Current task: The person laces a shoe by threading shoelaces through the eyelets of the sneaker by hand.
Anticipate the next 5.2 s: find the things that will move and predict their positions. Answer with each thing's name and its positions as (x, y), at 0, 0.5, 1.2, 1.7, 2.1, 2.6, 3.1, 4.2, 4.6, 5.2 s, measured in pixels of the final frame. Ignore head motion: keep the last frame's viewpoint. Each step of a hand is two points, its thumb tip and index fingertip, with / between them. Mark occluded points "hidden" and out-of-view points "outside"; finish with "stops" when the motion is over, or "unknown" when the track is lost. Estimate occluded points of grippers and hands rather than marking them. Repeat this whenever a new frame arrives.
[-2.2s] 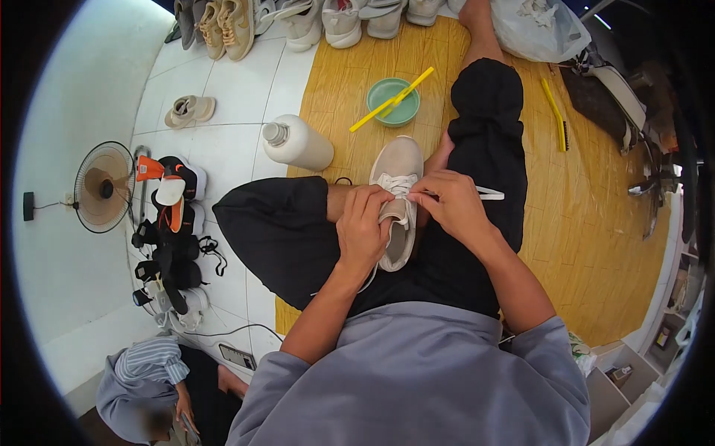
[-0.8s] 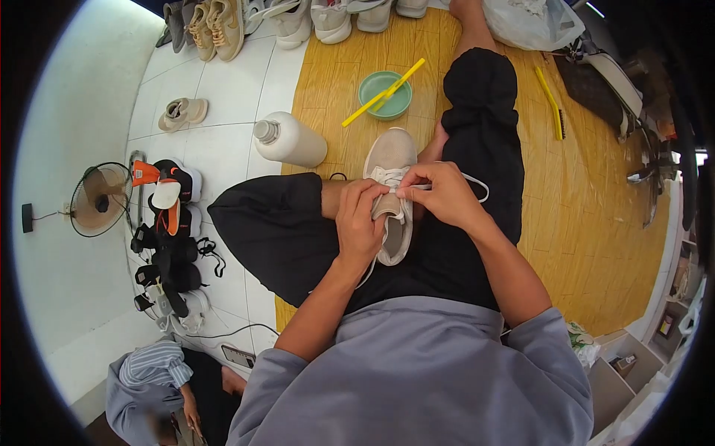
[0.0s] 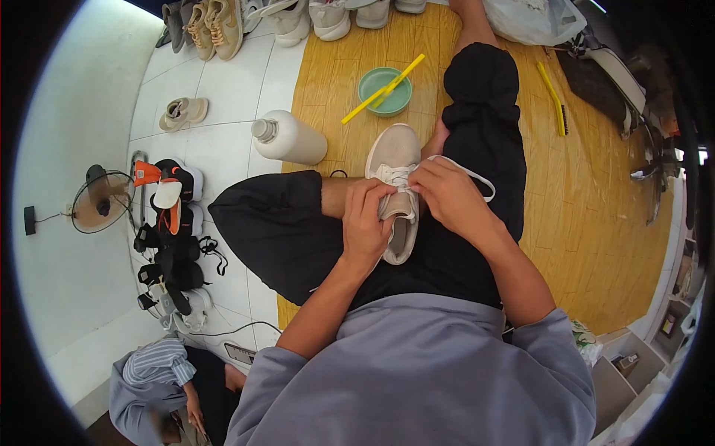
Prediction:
beige sneaker: (394, 190) (393, 189) (394, 189) (397, 187) (400, 186) (401, 188) (396, 186) (390, 189) (392, 181) (402, 233)
white shoelace: (397, 178) (398, 178) (400, 179) (401, 178) (399, 177) (403, 178) (386, 187) (392, 184) (390, 268) (390, 268)
left hand: (393, 210)/(391, 187) (390, 207)/(386, 188) (381, 205)/(389, 190) (387, 193)/(383, 185) (377, 190)/(376, 182) (388, 191)/(385, 184) (163, 221)/(171, 210) (373, 189)/(373, 204) (375, 198)/(341, 157) (410, 232)/(408, 160)
right hand: (414, 188)/(414, 183) (408, 203)/(405, 189) (407, 213)/(417, 198) (407, 213)/(419, 197) (411, 210)/(421, 194) (410, 210)/(420, 195) (417, 207)/(428, 192) (420, 218)/(423, 190) (431, 201)/(439, 185) (413, 232)/(405, 194)

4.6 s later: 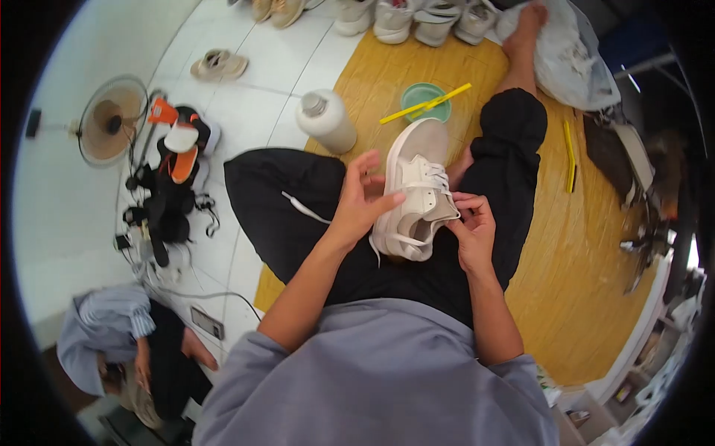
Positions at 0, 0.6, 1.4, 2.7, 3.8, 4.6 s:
beige sneaker: (416, 190) (416, 239) (423, 237) (403, 207) (397, 203) (397, 201)
white shoelace: (436, 182) (436, 182) (436, 182) (394, 202) (397, 183) (402, 182)
left hand: (400, 200)/(376, 153) (424, 240)/(438, 175) (426, 244)/(437, 185) (215, 235)/(236, 242) (307, 190)/(323, 172) (387, 183)/(386, 178)
right hand: (446, 218)/(458, 205) (427, 241)/(431, 204) (463, 192)/(475, 166) (423, 238)/(424, 202) (405, 265)/(395, 246) (416, 241)/(415, 228)

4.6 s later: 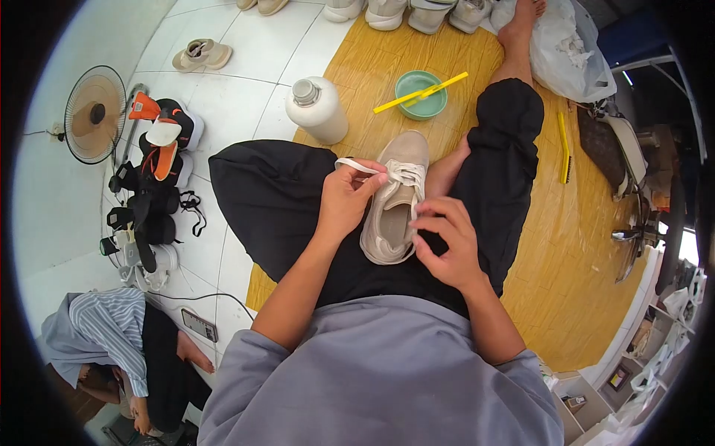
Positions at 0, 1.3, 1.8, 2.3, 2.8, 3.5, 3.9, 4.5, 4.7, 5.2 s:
beige sneaker: (395, 195) (399, 195) (402, 194) (406, 193) (410, 190) (425, 193) (426, 192) (408, 191) stops
white shoelace: (399, 174) (403, 184) (404, 184) (416, 185) (411, 181) (423, 188) (432, 189) (411, 190) (415, 190) (422, 191)
left hand: (384, 176)/(383, 170) (394, 208)/(384, 194) (393, 202)/(375, 194) (387, 197)/(391, 178) (395, 205)/(390, 183) (411, 193)/(399, 201) (377, 236)/(390, 185) (211, 198)/(229, 194) (213, 219)/(242, 216) (313, 217)/(316, 195)
right hand: (417, 237)/(418, 224) (420, 216)/(424, 212) (441, 380)/(443, 373) outside (414, 234)/(432, 225) (369, 373)/(389, 358) (378, 379)/(391, 356) (411, 227)/(423, 203) (411, 224)/(421, 205) (415, 216)/(422, 210)

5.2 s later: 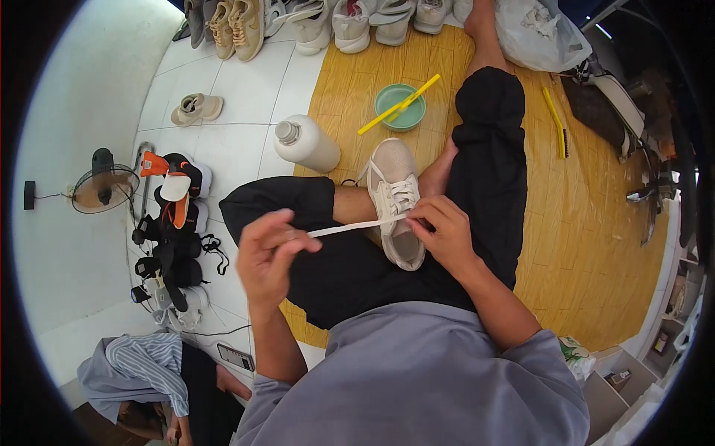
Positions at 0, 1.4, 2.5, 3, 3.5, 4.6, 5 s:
left hand: (303, 241)/(302, 222) (401, 241)/(393, 213) (384, 219)/(380, 217) (378, 220)/(368, 229) (395, 237)/(382, 216) (388, 234)/(394, 236) (409, 232)/(399, 232)
right hand: (410, 224)/(414, 217) (408, 236)/(412, 230) (416, 237)/(432, 230) (420, 244)/(425, 242) (412, 307)/(419, 301) (534, 166)/(518, 176) (498, 194)/(488, 201)

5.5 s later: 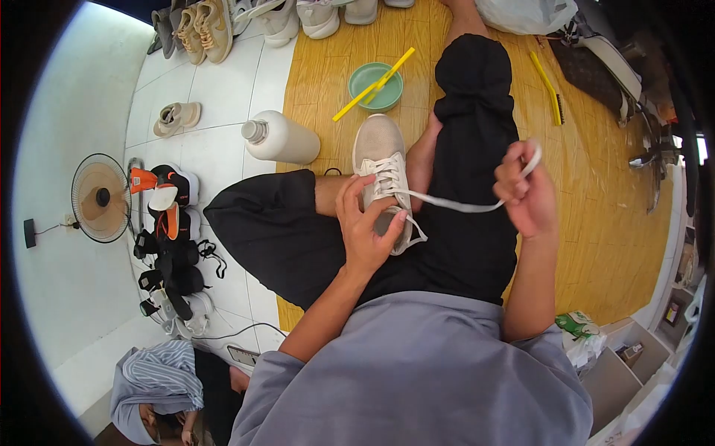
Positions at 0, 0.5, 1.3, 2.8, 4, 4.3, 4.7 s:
beige sneaker: (382, 183) (382, 182) (381, 182) (381, 180) (375, 192) stops
white shoelace: (389, 181) (391, 177) (387, 176) (389, 170) (377, 196) (371, 207) (373, 207)
left hand: (402, 214)/(392, 204) (395, 208)/(392, 202) (394, 211)/(391, 201) (376, 337)/(375, 338) (379, 246)/(376, 240) (381, 287)/(378, 283) (394, 336)/(391, 332)
right hand: (534, 141)/(510, 155) (429, 202)/(431, 210) (404, 189)/(413, 189) (396, 193)/(404, 165) (391, 180)/(391, 189) (381, 241)/(387, 221) (385, 234)/(389, 212)

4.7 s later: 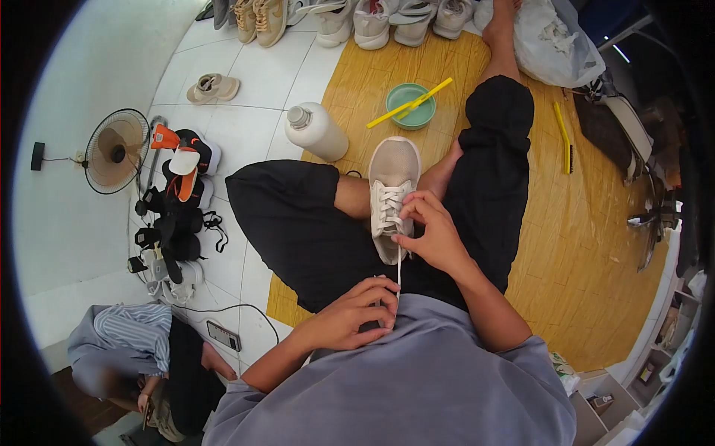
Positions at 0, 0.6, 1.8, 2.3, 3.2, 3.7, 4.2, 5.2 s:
white shoelace: (392, 210) (399, 201) (398, 209) (383, 221) (388, 228) (405, 224) (405, 214) (398, 226)
left hand: (387, 332)/(386, 327) (395, 225)/(381, 201) (342, 281)/(355, 271) (404, 264)/(399, 253) (377, 247)/(376, 237) (398, 257)/(403, 248) (388, 252)/(388, 239) (406, 248)/(406, 246)
right hand: (395, 238)/(404, 218) (408, 233)/(416, 195) (417, 249)/(419, 226) (421, 280)/(425, 268) (424, 278)/(426, 272) (418, 243)/(413, 232) (379, 251)/(381, 232) (428, 255)/(429, 245)

